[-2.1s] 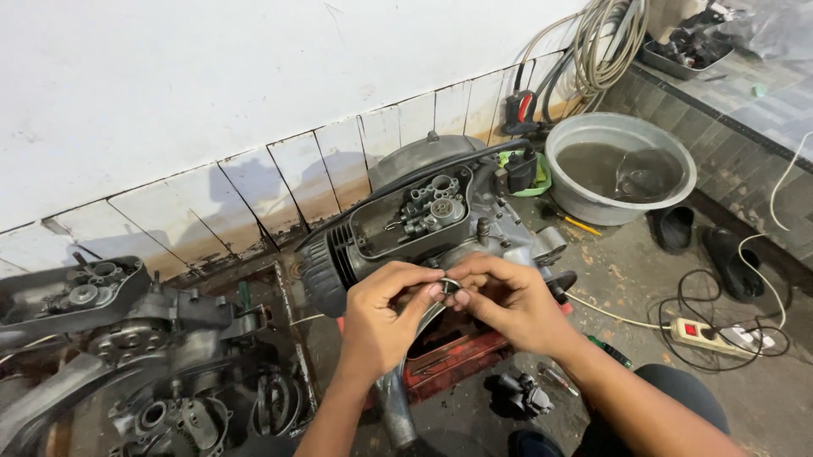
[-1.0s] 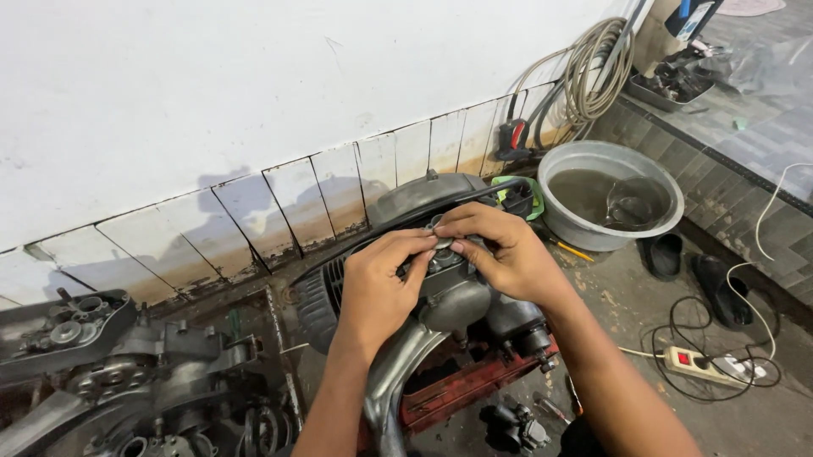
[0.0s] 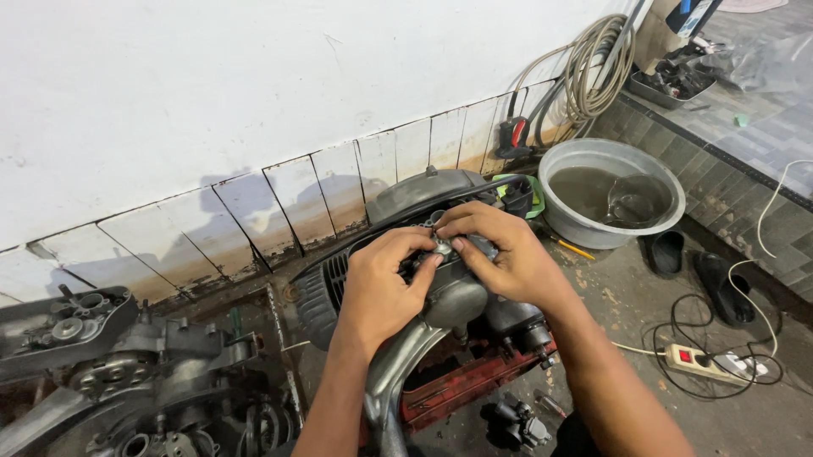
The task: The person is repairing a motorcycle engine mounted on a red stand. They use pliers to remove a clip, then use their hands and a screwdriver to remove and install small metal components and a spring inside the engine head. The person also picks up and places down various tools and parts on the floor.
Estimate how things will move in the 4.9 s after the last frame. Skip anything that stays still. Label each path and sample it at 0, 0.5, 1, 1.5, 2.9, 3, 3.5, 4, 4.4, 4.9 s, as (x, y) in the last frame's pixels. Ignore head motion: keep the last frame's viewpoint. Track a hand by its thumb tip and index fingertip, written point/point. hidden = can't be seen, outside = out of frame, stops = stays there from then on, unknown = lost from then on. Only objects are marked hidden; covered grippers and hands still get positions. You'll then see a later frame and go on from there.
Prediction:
right hand: (455, 240)/(440, 236) (445, 240)/(445, 228) (447, 241)/(440, 226) (442, 245)/(441, 222) (445, 248)/(446, 216) (448, 243)/(444, 213) (448, 243)/(443, 215) (453, 240)/(446, 212) stops

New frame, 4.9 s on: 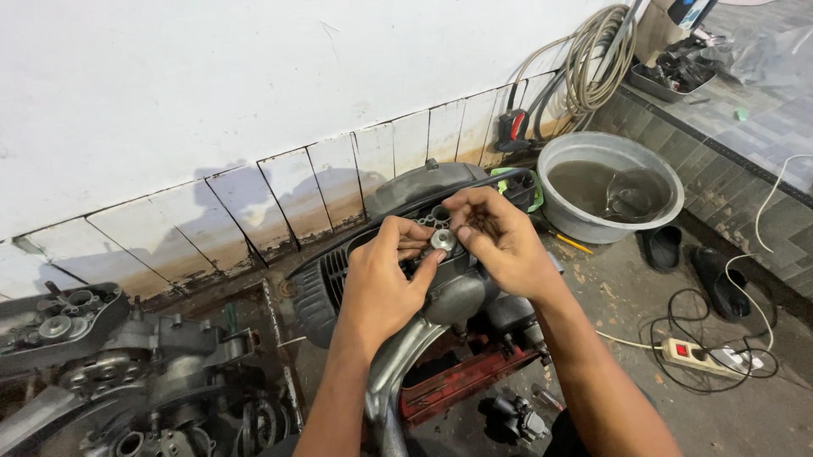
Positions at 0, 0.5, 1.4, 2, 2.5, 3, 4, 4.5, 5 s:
left hand: (440, 254)/(421, 237) (439, 252)/(420, 237) (437, 256)/(421, 238) (409, 246)/(421, 232) (395, 230)/(411, 222) (400, 230)/(415, 224) (344, 233)/(355, 217) (366, 257)/(377, 251) (416, 293)/(428, 283)
right hand: (464, 233)/(450, 204) (457, 232)/(442, 205) (462, 220)/(447, 225) (472, 211)/(453, 213) (448, 232)/(441, 224) (445, 239)/(448, 234) (527, 206)/(505, 210) (565, 205)/(528, 200) (628, 224)/(582, 219)

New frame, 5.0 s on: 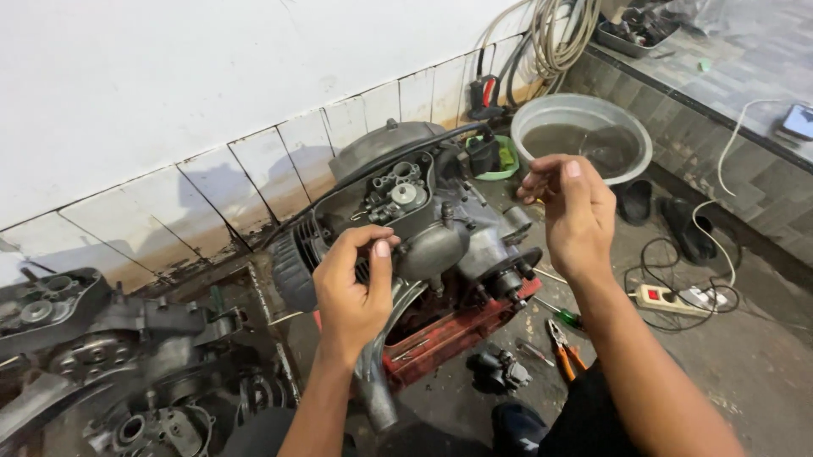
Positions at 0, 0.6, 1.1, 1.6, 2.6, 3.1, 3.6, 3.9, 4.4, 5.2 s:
short red-handled screwdriver: (535, 353) (535, 353) (535, 353) (535, 353) (535, 353) (526, 347) (519, 343) (515, 340) (512, 349) (502, 352)
left hand: (380, 239)/(392, 231) (498, 302)/(499, 295) (503, 327)/(504, 315) (457, 341)/(456, 325) (499, 360)/(501, 339) (476, 357)/(474, 340) (475, 361)/(471, 342) (488, 375)/(483, 354) (495, 382)/(485, 368) (474, 349)/(474, 359)
right hand: (576, 162)/(536, 163) (564, 267)/(557, 279) (516, 370)/(512, 362) (487, 370)/(494, 365) (560, 328)/(557, 326) (526, 362)/(523, 351) (520, 366)/(516, 349) (516, 356)/(512, 348) (513, 357)/(524, 351) (504, 367)/(503, 351)

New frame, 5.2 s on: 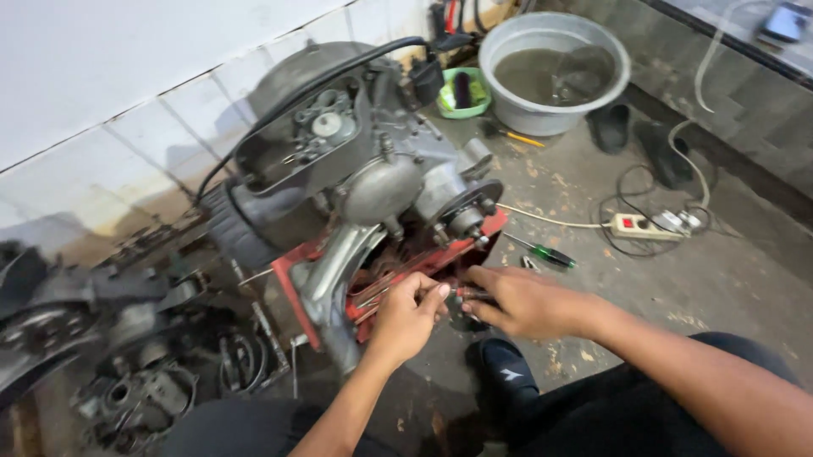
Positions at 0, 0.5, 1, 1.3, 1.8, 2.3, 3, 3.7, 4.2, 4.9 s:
short red-handled screwdriver: (470, 293) (363, 310) (264, 263) (172, 164) (94, 56) (22, 16) outside outside (55, 7) (103, 48)
left hand: (444, 293)/(446, 303) (381, 299)/(386, 310) (332, 254)/(349, 263) (266, 191)/(223, 166) (313, 188)/(278, 186) (312, 187)/(279, 181) (307, 212)/(286, 154) (304, 206)/(286, 158) (306, 207)/(290, 159) (301, 192)/(292, 157)
right hand: (470, 308)/(471, 293) (415, 319)/(419, 301) (416, 282)/(415, 267) (401, 236)/(391, 215) (389, 216)/(377, 198) (380, 211)/(369, 188) (380, 198)/(364, 180) (376, 187)/(363, 171) (373, 190)/(358, 174) (360, 189)/(351, 174)

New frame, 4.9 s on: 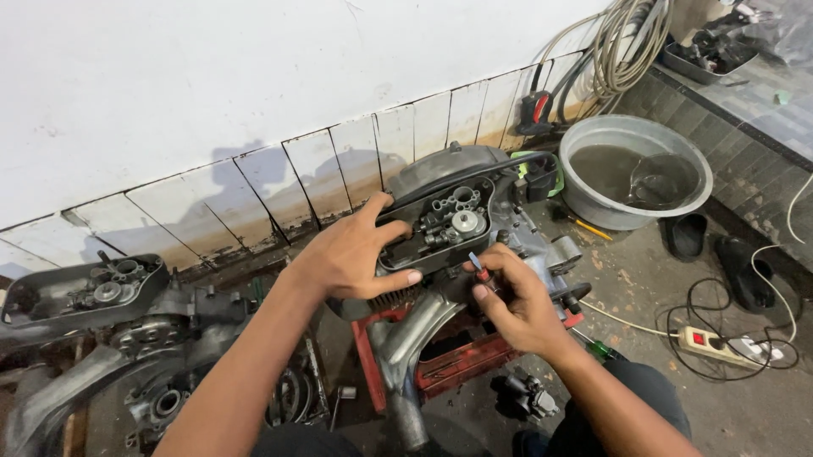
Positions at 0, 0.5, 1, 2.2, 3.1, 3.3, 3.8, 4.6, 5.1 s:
short red-handled screwdriver: (481, 272) (482, 271) (492, 273) hidden (473, 349) (487, 330) (493, 293) (508, 190) (508, 193)
long metal bolts: (447, 362) (447, 362) (447, 362) hidden (426, 333) (448, 339) (458, 299) (456, 179) (455, 178)
left hand: (413, 274)/(405, 236) (412, 269)/(406, 235) (414, 270)/(405, 227) (379, 314)/(390, 307) (430, 334)/(432, 315) (451, 350)/(453, 331) (459, 306)/(455, 300) (447, 171)/(459, 169) (452, 186)/(460, 173)
right hand: (475, 286)/(467, 268) (476, 284)/(467, 267) (487, 285)/(480, 270) (447, 378)/(445, 374) (465, 362)/(457, 354) (471, 343)/(471, 333) (472, 302)/(471, 294) (480, 198)/(476, 192) (480, 199)/(477, 197)

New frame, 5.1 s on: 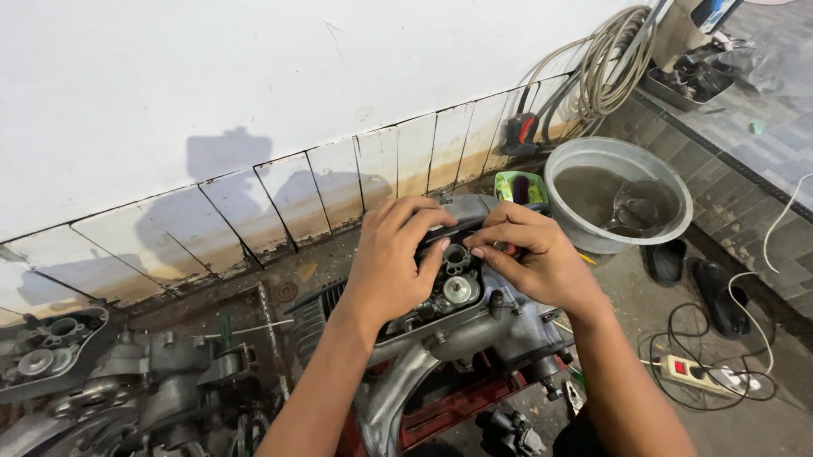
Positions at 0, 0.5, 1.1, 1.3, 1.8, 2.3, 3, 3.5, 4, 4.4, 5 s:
long metal bolts: (451, 236) (455, 239) (456, 247) stops
left hand: (446, 239)/(455, 225) (446, 242)/(454, 234) (451, 245)/(456, 244) stops

